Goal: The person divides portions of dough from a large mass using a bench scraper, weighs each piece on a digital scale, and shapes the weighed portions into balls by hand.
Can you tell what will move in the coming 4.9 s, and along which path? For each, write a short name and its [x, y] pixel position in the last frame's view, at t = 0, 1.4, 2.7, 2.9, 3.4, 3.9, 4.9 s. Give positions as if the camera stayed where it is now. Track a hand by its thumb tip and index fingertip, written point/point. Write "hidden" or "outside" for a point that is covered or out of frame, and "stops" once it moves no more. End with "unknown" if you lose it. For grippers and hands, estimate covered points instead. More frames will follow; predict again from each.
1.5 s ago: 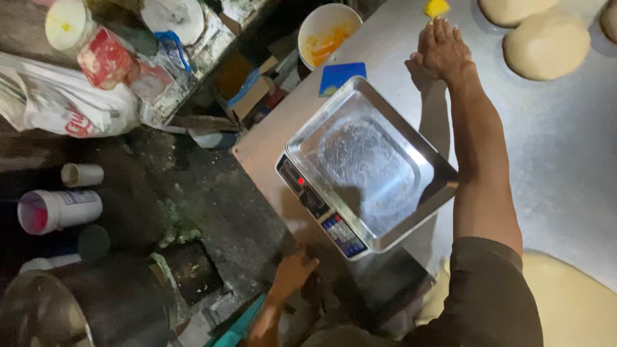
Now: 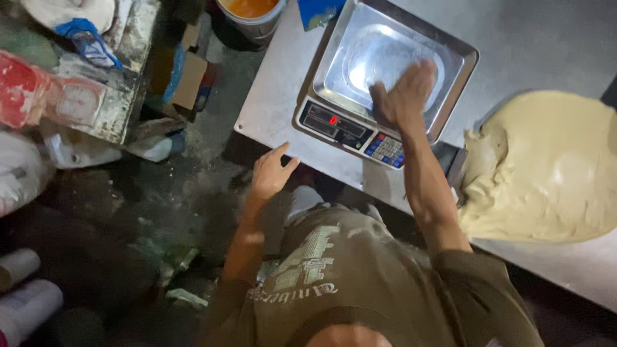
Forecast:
dark metal bench scraper: [448, 166] [448, 166] [405, 167] [491, 199] [453, 171] [509, 199] [457, 202]
dough portion: hidden hidden hidden hidden [438, 213] [439, 216] [430, 181]
left hand: [298, 163]/[287, 146] [297, 168]/[292, 147] [394, 222]/[388, 211] [435, 218]/[440, 191] [433, 212]/[442, 201] [430, 234]/[446, 200] [429, 200]/[437, 161]
right hand: [367, 89]/[404, 66] [384, 115]/[397, 91] [419, 195]/[426, 183] [486, 220]/[500, 209] [463, 197]/[475, 190] [513, 206]/[529, 204] [461, 216]/[475, 214]

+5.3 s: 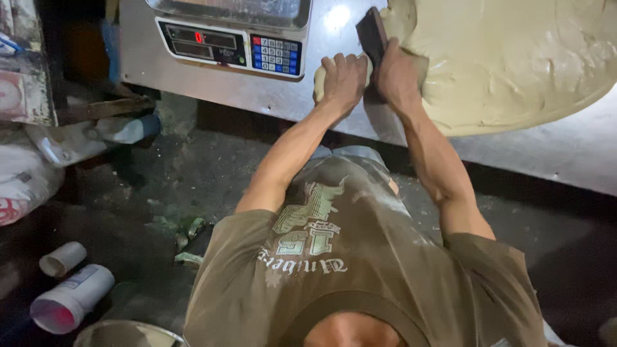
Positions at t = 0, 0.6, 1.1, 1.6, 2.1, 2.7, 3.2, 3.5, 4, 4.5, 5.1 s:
dark metal bench scraper: [372, 39] [402, 115] [398, 138] [395, 119] [393, 81] [393, 72] [299, 21] outside outside [518, 59] [457, 26]
dough portion: [339, 79] [298, 87] outside outside outside outside outside outside outside stops
left hand: [355, 78]/[357, 62] [288, 90]/[293, 57] outside outside [188, 92]/[173, 81] [185, 64]/[166, 50] [227, 0]/outside outside outside [351, 92]/[357, 24] [297, 81]/[299, 68]
right hand: [382, 67]/[391, 51] [396, 130]/[415, 120] [393, 145]/[412, 142] [395, 125]/[426, 105] [402, 88]/[418, 40] [401, 83]/[421, 30] [312, 38]/outside [248, 7]/outside outside [514, 72]/[591, 49] [460, 57]/[516, 14]

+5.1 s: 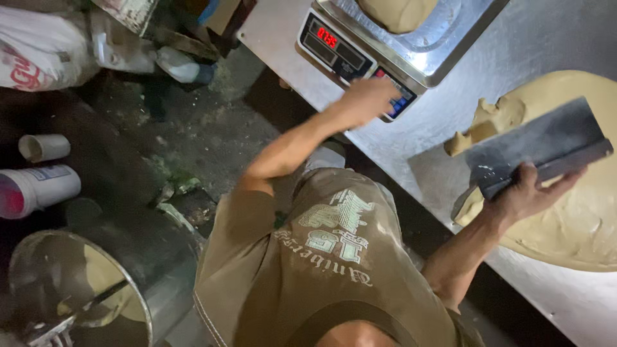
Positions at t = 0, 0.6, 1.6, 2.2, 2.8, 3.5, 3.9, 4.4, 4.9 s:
dark metal bench scraper: [538, 147] [424, 56] [570, 36] [550, 192] [433, 118] [425, 46] outside [512, 59] [483, 173]
dough portion: [397, 12] hidden outside outside outside outside outside outside outside
small dough scrap: [536, 71] [548, 96] stops
small dough scrap: hidden hidden outside [549, 115] stops
small dough scrap: hidden hidden hidden hidden hidden hidden outside outside [515, 118]
right hand: [525, 171]/[586, 166] [424, 85]/[477, 61] [553, 72]/[601, 56] [538, 205]/[592, 216] [434, 133]/[474, 120] [421, 77]/[474, 59] [379, 11]/outside [499, 88]/[557, 77] [478, 190]/[527, 185]

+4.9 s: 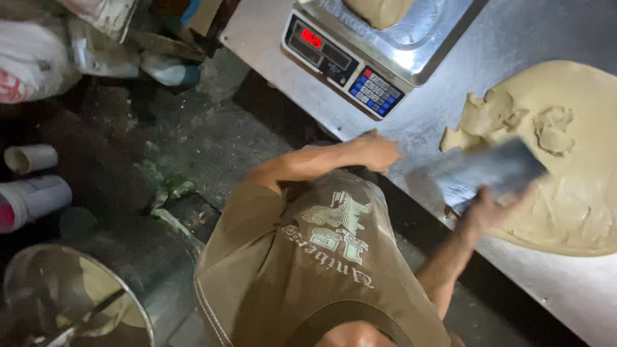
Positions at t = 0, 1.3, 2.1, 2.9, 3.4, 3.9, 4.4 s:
dark metal bench scraper: [487, 173] [407, 109] stops
dough portion: [379, 10] outside [403, 60] [361, 134] [357, 171] [352, 187] [460, 273]
left hand: [382, 175]/[398, 159] [351, 61]/[355, 41] [399, 46]/[409, 46] [335, 111]/[357, 106] [330, 142]/[343, 121] [342, 160]/[360, 159] [413, 214]/[421, 185]
right hand: [482, 190]/[529, 183] outside [467, 127]/[508, 117] [362, 133]/[388, 103] [377, 157]/[361, 153] [384, 208]/[399, 195] [498, 287]/[484, 264]

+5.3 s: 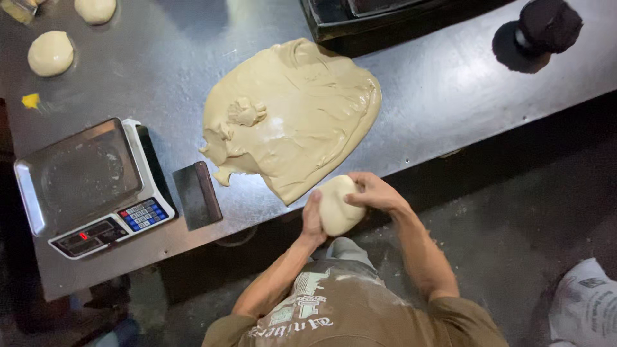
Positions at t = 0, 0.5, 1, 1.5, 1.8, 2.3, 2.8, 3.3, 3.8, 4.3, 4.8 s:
dark metal bench scraper: [198, 195] [198, 195] [198, 195] [198, 195] [198, 195] [198, 195] [198, 195] [198, 195] [198, 195] [198, 195] [187, 182]
dough portion: [340, 205] [337, 204] [286, 202] [353, 198] [532, 121] [412, 128] [309, 205] [284, 231] [263, 215] [224, 93] hidden
left hand: [314, 189]/[332, 181] [319, 191]/[319, 179] [261, 194]/[274, 185] [333, 178]/[330, 170] [301, 173]/[300, 166] [315, 186]/[318, 178] [297, 190]/[293, 185] [254, 221]/[275, 211] [246, 213]/[258, 205] [187, 205]/[166, 202] [204, 242]/[196, 238]
right hand: [351, 192]/[346, 173] [359, 195]/[342, 190] [322, 194]/[328, 183] [384, 176]/[361, 173] [505, 130]/[529, 121] [417, 105]/[411, 120] [320, 193]/[321, 181] [290, 198]/[292, 195] [273, 223]/[276, 200] [238, 93]/[230, 82] [213, 183]/[219, 160]

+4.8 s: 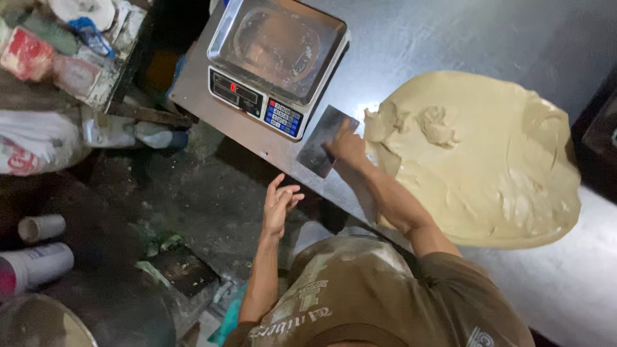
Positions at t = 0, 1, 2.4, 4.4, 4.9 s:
dark metal bench scraper: [326, 142] [408, 246] [396, 181] [437, 216] [424, 222]
left hand: [288, 189]/[283, 175] [366, 176]/[365, 155] [377, 205]/[381, 188] unknown
right hand: [329, 134]/[350, 118] [420, 241]/[428, 230] [410, 184]/[416, 170] [442, 211]/[461, 205] [430, 216]/[449, 207]

